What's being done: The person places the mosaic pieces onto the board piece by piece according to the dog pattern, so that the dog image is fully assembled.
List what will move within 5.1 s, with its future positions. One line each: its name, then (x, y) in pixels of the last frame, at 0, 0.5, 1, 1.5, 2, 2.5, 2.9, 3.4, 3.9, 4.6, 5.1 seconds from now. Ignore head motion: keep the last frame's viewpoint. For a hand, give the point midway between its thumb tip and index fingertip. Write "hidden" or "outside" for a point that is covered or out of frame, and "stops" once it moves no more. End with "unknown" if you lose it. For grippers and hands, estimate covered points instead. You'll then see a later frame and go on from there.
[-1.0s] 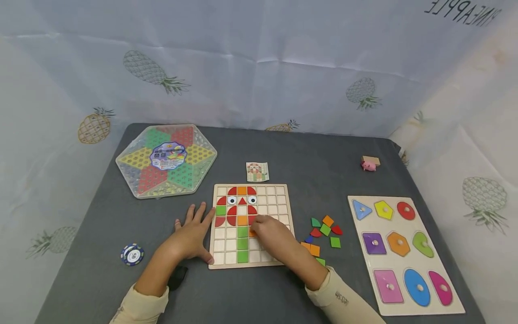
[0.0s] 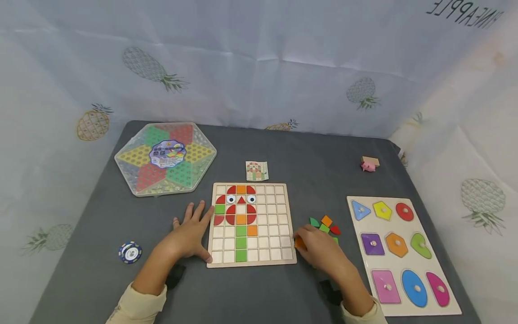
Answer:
orange square tile: (299, 243) (256, 246) (251, 243) stops
orange square tile: (313, 250) (313, 250) (313, 250) (313, 250) (313, 250) (313, 252) (274, 234) (263, 230) stops
orange square tile: (326, 221) (326, 221) (326, 221) (326, 221) (326, 221) (326, 221) (326, 221) (326, 221) (326, 221) (325, 221) (281, 234)
right hand: (295, 246) (254, 248) (248, 247) (265, 247) (314, 254) (313, 254) (276, 240) (262, 234) (284, 226) (328, 224) (283, 234)

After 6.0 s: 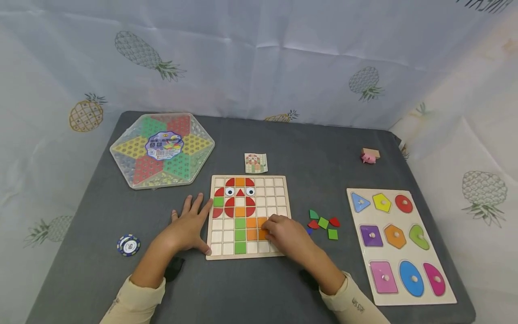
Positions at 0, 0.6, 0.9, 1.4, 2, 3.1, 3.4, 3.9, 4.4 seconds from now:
dark green quarter-circle tile: (313, 214) (312, 214) (312, 214) (275, 219) (272, 222) stops
light green square tile: (323, 223) (323, 223) (323, 223) (323, 223) (323, 223) (324, 220) (294, 226) (275, 235) (274, 234)
right hand: (263, 237) (310, 214) (312, 218) (277, 221) (272, 224) (323, 223) (295, 229) (275, 239) (288, 232)

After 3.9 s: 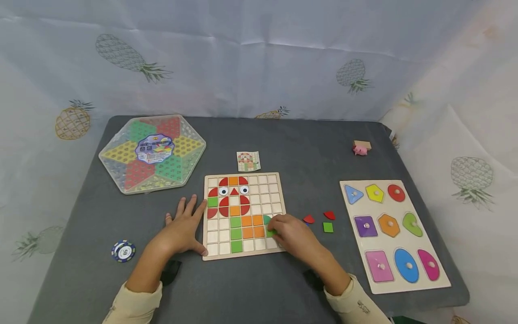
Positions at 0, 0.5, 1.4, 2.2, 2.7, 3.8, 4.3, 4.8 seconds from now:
light green square tile: (328, 227) (328, 227) (323, 229) (271, 244) stops
red quarter-circle tile: (308, 220) (308, 220) (308, 220) (308, 220) (308, 220) (258, 191) stops
right hand: (271, 236) (283, 228) (320, 232) (271, 249) (311, 225) (262, 191) (255, 191) (267, 187)

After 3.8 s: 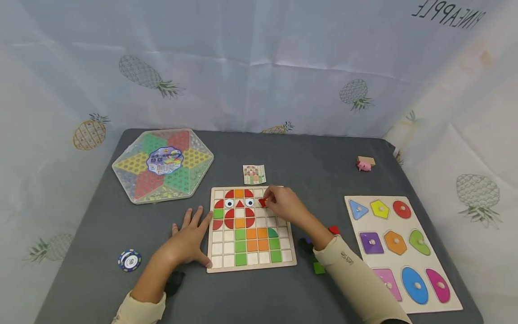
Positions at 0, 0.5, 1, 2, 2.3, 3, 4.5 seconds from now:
light green square tile: (319, 268) (319, 268) (319, 268) (318, 266) (297, 239) (261, 210) (259, 211)
right hand: (266, 202) (260, 202) (272, 198) (315, 270) (295, 244) (258, 209) (335, 237)

